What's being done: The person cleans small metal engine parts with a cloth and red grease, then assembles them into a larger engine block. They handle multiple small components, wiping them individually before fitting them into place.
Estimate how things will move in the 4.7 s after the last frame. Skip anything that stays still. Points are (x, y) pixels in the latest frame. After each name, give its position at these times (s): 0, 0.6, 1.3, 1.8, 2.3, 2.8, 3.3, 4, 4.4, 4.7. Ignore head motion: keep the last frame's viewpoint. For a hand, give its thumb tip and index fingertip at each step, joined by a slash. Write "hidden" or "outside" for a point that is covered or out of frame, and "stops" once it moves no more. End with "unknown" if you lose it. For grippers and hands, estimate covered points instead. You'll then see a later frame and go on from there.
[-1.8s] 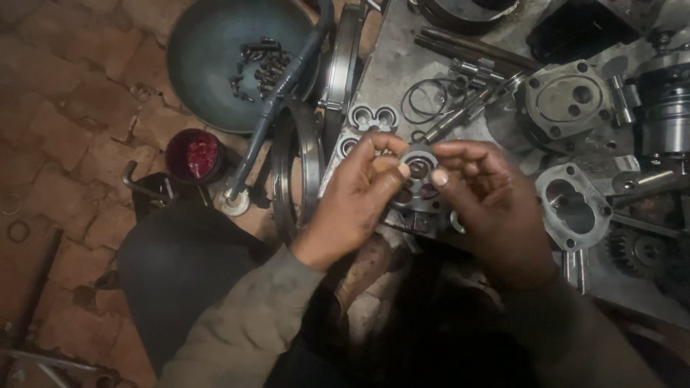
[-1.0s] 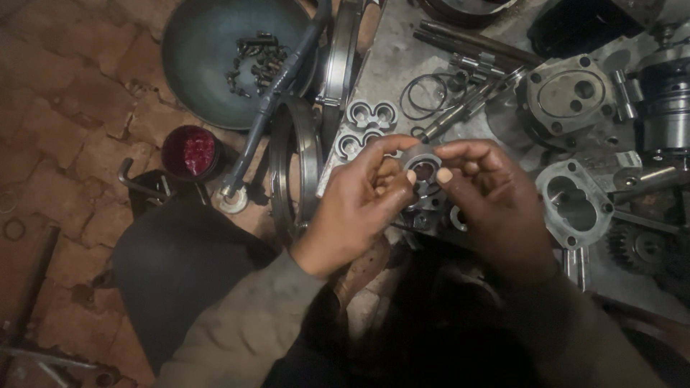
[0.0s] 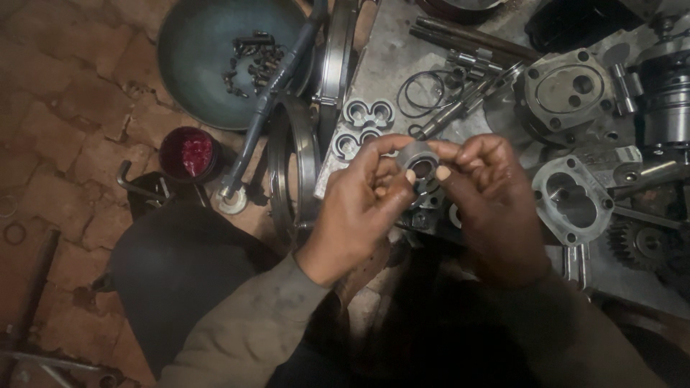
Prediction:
figure-eight metal bushing block with black seal: (416, 178) (411, 170) (400, 177) (401, 180) (406, 180) (435, 160) (422, 171) (435, 174) stops
left hand: (409, 182)/(410, 139) (397, 161)/(407, 136) (404, 163)/(413, 147) (413, 174)/(421, 155) (422, 171)/(412, 148) (403, 169)/(408, 138) (416, 176)/(416, 139) (415, 174)/(426, 148) stops
right hand: (439, 169)/(457, 155) (410, 180)/(412, 142) (430, 187)/(426, 161) (439, 191)/(429, 160) (430, 187)/(422, 154) (461, 169)/(455, 127) (440, 188)/(435, 144) (432, 185)/(435, 145) (437, 179)/(437, 147) (449, 170)/(438, 154)

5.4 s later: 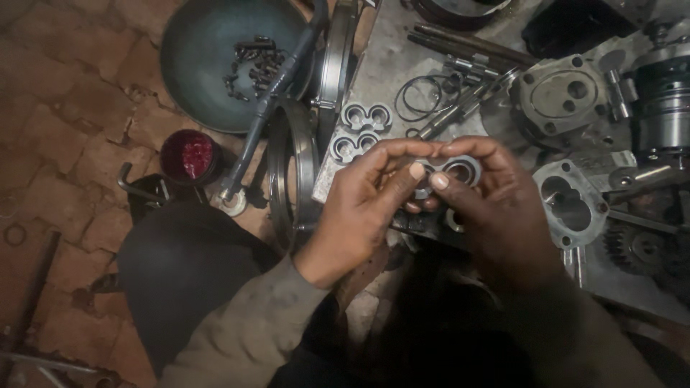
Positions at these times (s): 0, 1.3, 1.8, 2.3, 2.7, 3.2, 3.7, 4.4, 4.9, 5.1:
figure-eight metal bushing block with black seal: (442, 176) (447, 178) (443, 180) (444, 179) (442, 180) (451, 186) (449, 187) (453, 184) (429, 177) (413, 174)
left hand: (418, 170)/(430, 151) (414, 196)/(434, 159) (426, 203)/(434, 161) (431, 206)/(437, 161) (428, 206)/(438, 157) (431, 217)/(448, 167) (435, 216)/(446, 168) (430, 213)/(447, 170) (422, 182)/(417, 163) (414, 173)/(398, 140)
right hand: (433, 179)/(439, 153) (467, 166)/(452, 145) (457, 170)/(446, 151) (459, 170)/(448, 151) (451, 176)/(448, 147) (458, 166)/(451, 158) (454, 167)/(448, 160) (459, 163)/(450, 156) (457, 170)/(444, 143) (424, 193)/(422, 155)

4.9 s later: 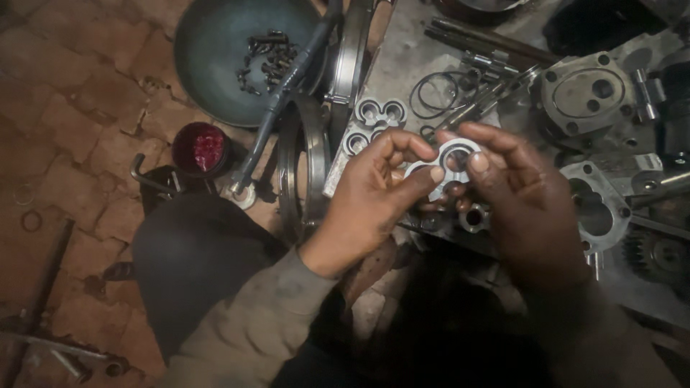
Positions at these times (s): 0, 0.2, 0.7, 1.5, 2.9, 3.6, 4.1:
figure-eight metal bushing block with black seal: (443, 169) (427, 166) (438, 161) (457, 182) (458, 192) (456, 197) (441, 196)
left hand: (436, 175)/(431, 155) (428, 165)/(413, 131) (429, 154)/(429, 126) (432, 179)/(431, 133) (428, 186)/(430, 154) (429, 189)/(430, 167) (420, 182)/(424, 169)
right hand: (473, 162)/(460, 135) (438, 185)/(436, 147) (412, 190)/(414, 150) (440, 204)/(451, 156) (444, 220)/(449, 163) (441, 224)/(423, 184) (437, 208)/(430, 180)

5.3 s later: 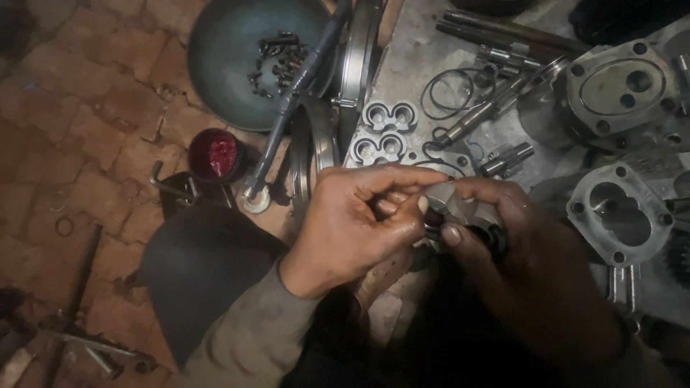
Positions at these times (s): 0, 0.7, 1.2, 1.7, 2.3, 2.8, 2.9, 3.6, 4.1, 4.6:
figure-eight metal bushing block with black seal: (465, 219) (467, 221) (474, 221) (487, 208) (500, 231) (508, 247) (511, 250) (512, 241) (508, 235) (511, 230)
left hand: (422, 220)/(442, 179) (422, 219)/(441, 182) (430, 217)/(451, 183) (450, 208)/(446, 190) (451, 230)/(448, 206) (462, 246)/(475, 206) (463, 249)/(479, 205) (472, 234)/(482, 210) (476, 228)/(480, 194) (467, 230)/(474, 202)
right hand: (446, 231)/(459, 190) (460, 232)/(465, 204) (464, 233)/(467, 204) (471, 239)/(501, 185) (485, 259)/(514, 208) (501, 274)/(513, 218) (500, 276)/(511, 219) (509, 247)/(498, 222) (498, 259)/(500, 218) (496, 254)/(498, 212)

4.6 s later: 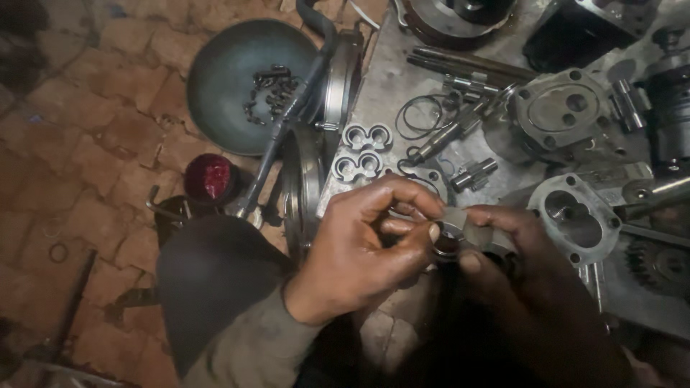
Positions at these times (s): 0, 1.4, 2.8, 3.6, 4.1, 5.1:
figure-eight metal bushing block with black seal: (474, 238) (478, 226) (504, 277) (490, 279) (490, 273) (481, 238)
left hand: (431, 237)/(436, 213) (441, 227)/(436, 209) (445, 263)/(433, 253) (438, 267)/(427, 255) (442, 258)/(437, 249) (443, 232)/(437, 211)
right hand: (467, 262)/(468, 225) (467, 249)/(471, 213) (485, 291)/(504, 247) (478, 301)/(499, 250) (470, 296)/(489, 239) (473, 266)/(494, 218)

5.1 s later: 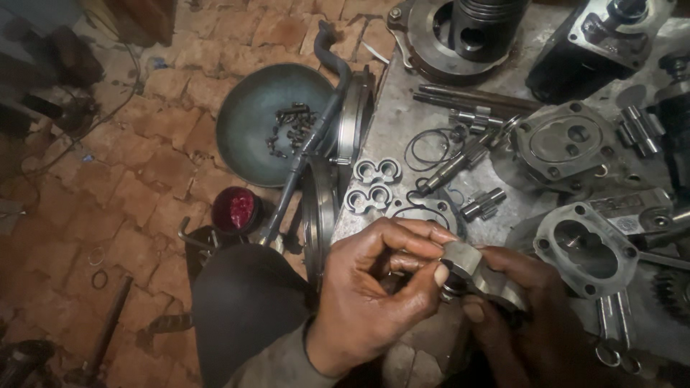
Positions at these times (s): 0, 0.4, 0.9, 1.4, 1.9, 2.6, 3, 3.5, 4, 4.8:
figure-eight metal bushing block with black seal: (482, 279) (483, 279) (483, 280) (483, 275) (480, 272) (479, 263) (480, 261) (481, 262) (475, 271) (466, 261)
left hand: (442, 274)/(436, 253) (443, 273)/(436, 252) (444, 273)/(435, 252) (441, 270)/(434, 251) (443, 266)/(441, 250) (441, 251)/(443, 234) (437, 256)/(439, 237) (435, 258)/(432, 247) (438, 265)/(446, 238) (436, 245)/(444, 230)
right hand: (478, 306)/(497, 258) (478, 308)/(493, 257) (478, 308)/(493, 257) (475, 304)/(493, 257) (473, 298)/(489, 251) (473, 281)/(482, 242) (475, 274)/(486, 242) (488, 276)/(481, 247) (477, 290)/(487, 253) (464, 270)/(476, 239)

